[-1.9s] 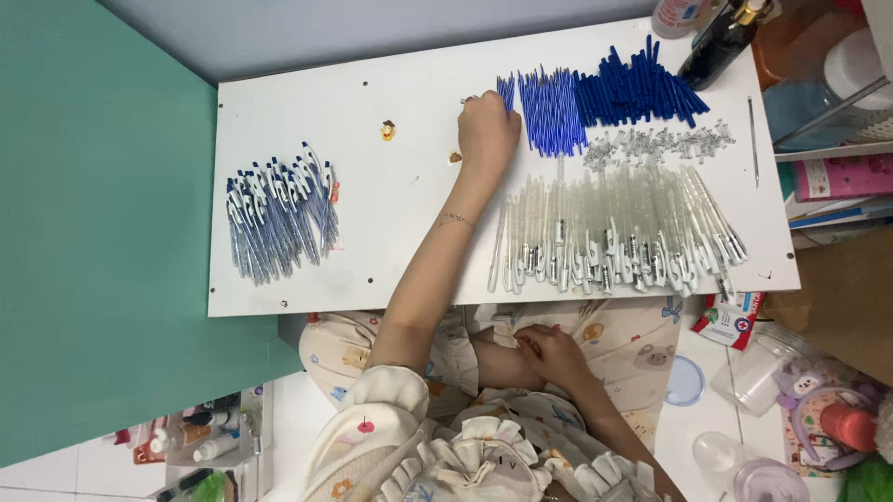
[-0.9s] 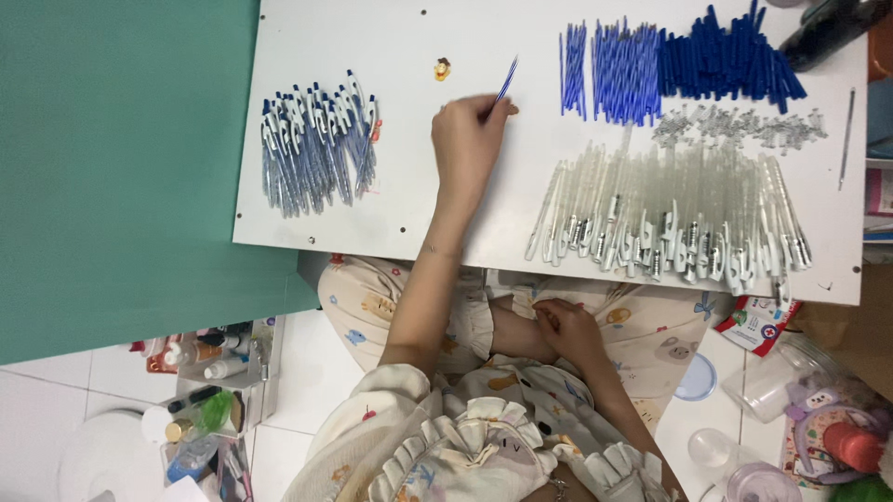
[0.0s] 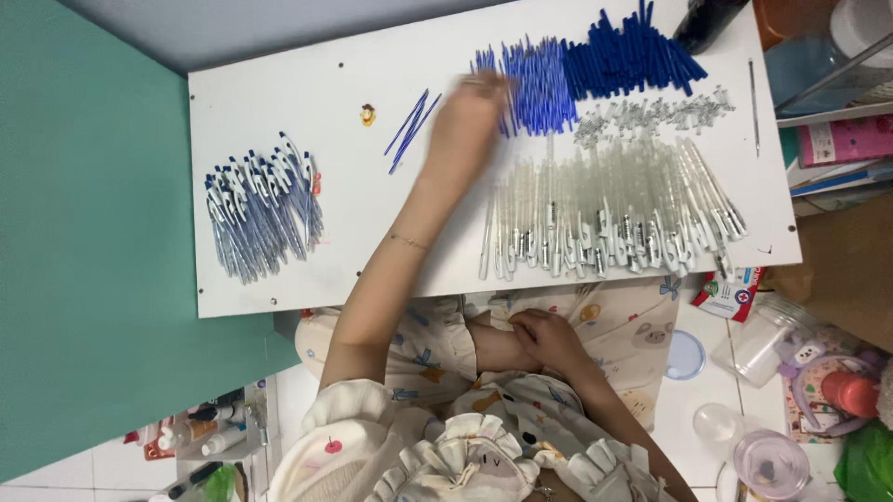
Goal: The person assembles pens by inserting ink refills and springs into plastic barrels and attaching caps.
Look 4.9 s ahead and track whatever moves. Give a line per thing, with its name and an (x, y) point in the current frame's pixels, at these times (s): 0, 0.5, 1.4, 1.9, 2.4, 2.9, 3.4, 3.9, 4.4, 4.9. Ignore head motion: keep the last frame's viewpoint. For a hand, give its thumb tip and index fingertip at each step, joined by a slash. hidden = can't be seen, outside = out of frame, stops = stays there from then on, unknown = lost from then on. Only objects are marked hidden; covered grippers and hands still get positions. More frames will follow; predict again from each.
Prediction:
blue ink refill: hidden hidden hidden hidden hidden hidden hidden (398, 142) (502, 255) (499, 263)
small bunch of metal springs: hidden hidden (607, 106) (418, 212) (405, 226) stops
small metal spring: hidden hidden hidden hidden (353, 285) (353, 285) (364, 305) (408, 289) (482, 261) (471, 277)
left hand: (481, 109)/(501, 96) (578, 130)/(596, 131) (580, 112)/(600, 109) (417, 222)/(420, 207) (401, 217)/(399, 210) (390, 217)/(389, 208) (387, 212)/(384, 197) (381, 181)/(380, 180) (468, 282)/(465, 282) (464, 285)/(462, 286)
right hand: (515, 326)/(507, 321) (516, 330)/(507, 326) (514, 330)/(507, 326) (508, 332)/(502, 320) (503, 331)/(498, 322) (481, 339)/(474, 331) (430, 290)/(424, 288) (470, 284)/(463, 281) (569, 225)/(560, 219) (566, 239)/(563, 232)

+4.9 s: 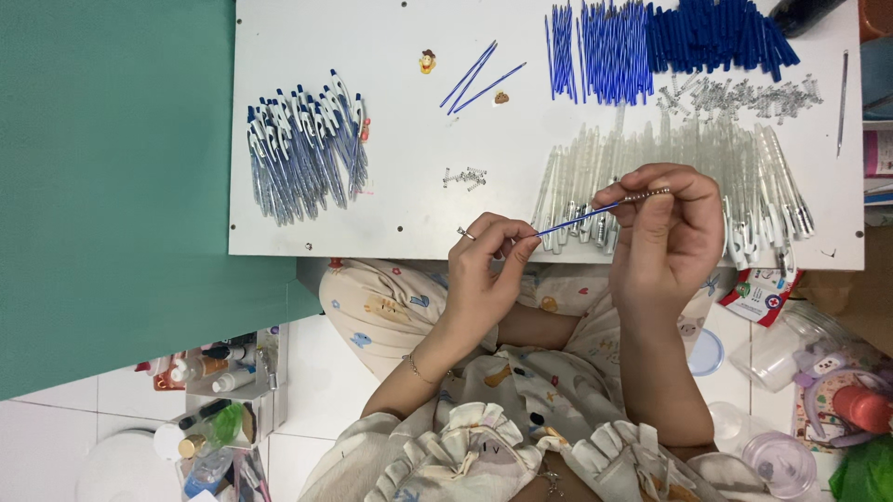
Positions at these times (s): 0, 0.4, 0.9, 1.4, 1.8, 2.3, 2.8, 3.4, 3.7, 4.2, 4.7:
blue ink refill: (583, 216) (577, 220) (587, 274) (542, 269) (546, 268) (538, 251) hidden hidden hidden hidden hidden
small metal spring: (647, 194) (591, 205) (588, 261) (538, 251) (542, 254) hidden hidden hidden hidden hidden hidden
clear pen barrel with white clip: (544, 195) (544, 195) (544, 187) (531, 177) (521, 176) (524, 229) (466, 224) (447, 227) (444, 223) (448, 225) (456, 223)
dark blue pen plunger cap: hidden hidden hidden hidden hidden hidden hidden hidden hidden outside (602, 147)
left hand: (536, 238)/(533, 238) (542, 242)/(540, 241) (538, 229)/(527, 222) (525, 222)/(528, 215) (517, 223)/(521, 217) (537, 261)/(535, 250) (485, 240)/(486, 228) (470, 243)/(468, 229) (468, 240)/(466, 227) (473, 239)/(471, 227) (494, 231)/(482, 219)
right hand: (672, 194)/(663, 189) (583, 216)/(581, 212) (574, 289)/(570, 287) (541, 291)/(533, 284) (544, 289)/(536, 282) (559, 281)/(560, 263) (711, 43)/(713, 22) (693, 22)/outside (699, 38)/outside outside (598, 161)/(595, 115)

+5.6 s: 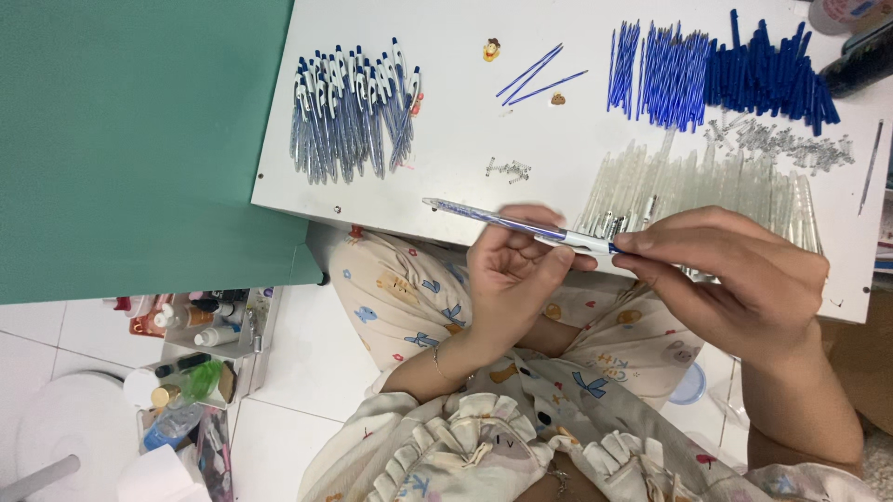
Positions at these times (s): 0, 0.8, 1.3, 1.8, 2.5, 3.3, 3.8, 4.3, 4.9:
clear pen barrel with white clip: (519, 226) (518, 232) (515, 236) (522, 249) (518, 252) (522, 262) (511, 262) (530, 278) (459, 225)
dark blue pen plunger cap: (615, 248) (633, 251) (631, 253) (640, 267) (630, 265) (643, 284) (629, 281) hidden hidden
left hand: (570, 250)/(554, 214) (572, 254)/(571, 234) (571, 256)/(570, 244) (580, 273)/(579, 253) (575, 275)/(574, 253) (582, 290)/(581, 268) (573, 287)/(572, 284) (593, 311)/(593, 289) (502, 245)/(493, 251)
right hand: (623, 264)/(642, 240) (652, 263)/(661, 247) (652, 261)/(655, 248) (675, 251)/(660, 263) (639, 266)/(643, 258) (656, 294)/(656, 294) (656, 279)/(646, 280) (639, 286)/(635, 296) (616, 314)/(655, 265)

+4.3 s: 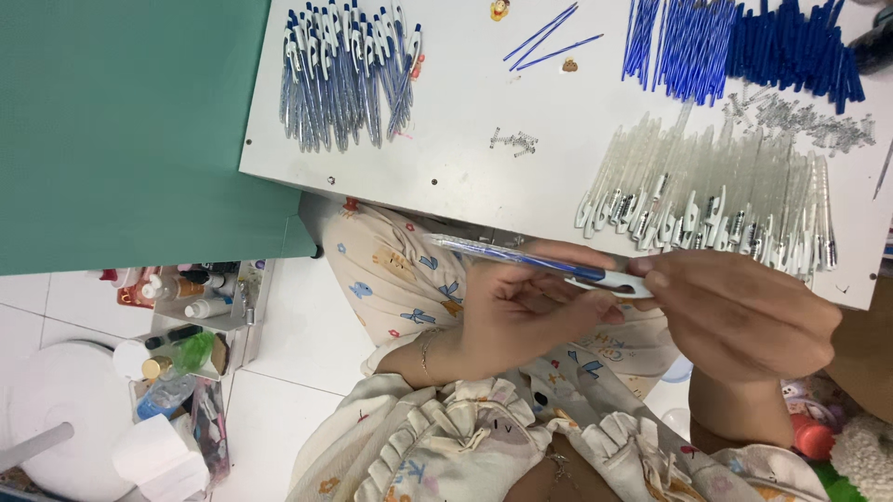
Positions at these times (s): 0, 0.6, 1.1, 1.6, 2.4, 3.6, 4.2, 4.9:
small bunch of blue ink refills: (546, 39) (546, 39) (546, 39) (546, 39) (564, 24) (535, 31) stops
blue ink refill: hidden hidden hidden hidden hidden (628, 272) (622, 271) (613, 255)
clear pen barrel with white clip: (540, 264) (466, 204) hidden hidden (450, 98) stops
left hand: (608, 302)/(609, 278) (511, 227)/(502, 233) (314, 101)/(314, 83) (363, 48)/(380, 54) (524, 45)/(530, 46) (481, 149)/(487, 130) (482, 142)/(488, 130) (502, 151)/(512, 138)
right hand: (657, 276)/(654, 287) (628, 303)/(677, 254) (625, 313)/(624, 292) (644, 316)/(642, 295) (631, 317)/(624, 300) (615, 265)/(595, 264) (607, 263)/(588, 263) (599, 264)/(584, 254)

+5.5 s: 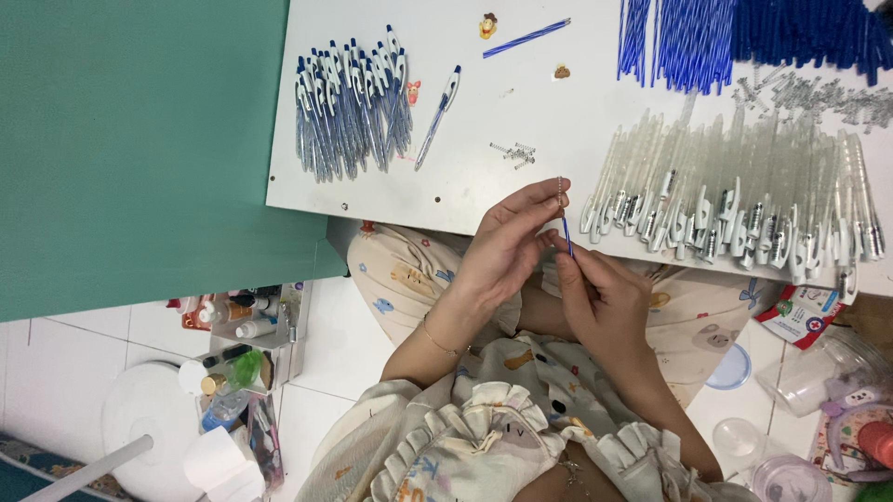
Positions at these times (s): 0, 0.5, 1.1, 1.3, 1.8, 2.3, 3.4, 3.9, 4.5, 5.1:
blue ink refill: (567, 231) (577, 235) (669, 260) (678, 257) (587, 259) (578, 252) hidden hidden hidden hidden
small metal spring: (561, 192) (576, 207) (674, 248) (683, 245) (585, 246) (575, 241) hidden hidden hidden hidden
clear pen barrel with white clip: (599, 184) (599, 184) (601, 183) (596, 184) (561, 160) (559, 164) (452, 231) (472, 215) (529, 221) (580, 226)
dark blue pen plunger cap: hidden hidden hidden hidden hidden hidden hidden outside (528, 216) (520, 236)
left hand: (558, 204)/(568, 181) (571, 217)/(579, 196) (581, 231)/(597, 209) (576, 230)/(587, 211) (557, 207)/(560, 187) (565, 215)/(572, 194) (461, 235)/(452, 229) (474, 221)/(466, 209) (523, 238)/(513, 220) (562, 237)/(568, 207)
right hand: (567, 255)/(555, 238) (574, 254)/(562, 238) (654, 264)/(644, 248) (664, 264)/(654, 247) (583, 275)/(574, 262) (578, 268)/(568, 257) outside outside (530, 234)/(514, 201) (520, 253)/(514, 219)

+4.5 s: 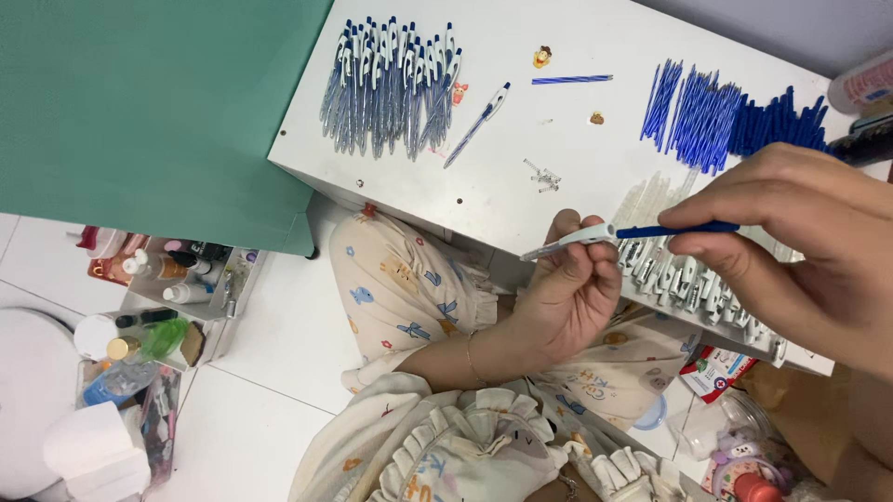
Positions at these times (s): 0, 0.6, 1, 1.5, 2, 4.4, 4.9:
clear pen barrel with white clip: (569, 241) (610, 257) (620, 259) (618, 264) (610, 260) (756, 268) (752, 263)
dark blue pen plunger cap: (677, 229) (677, 244) (672, 241) (659, 249) (669, 233) hidden hidden
left hand: (580, 254)/(572, 235) (613, 261)/(622, 236) (631, 261)/(640, 242) (636, 267)/(645, 253) (633, 267)/(620, 253) (737, 305)/(804, 274) (722, 317)/(764, 331)
right hand: (676, 245)/(663, 213) (686, 259)/(663, 229) (671, 250)/(654, 231) (675, 249)/(658, 234) (657, 245)/(646, 227) unknown

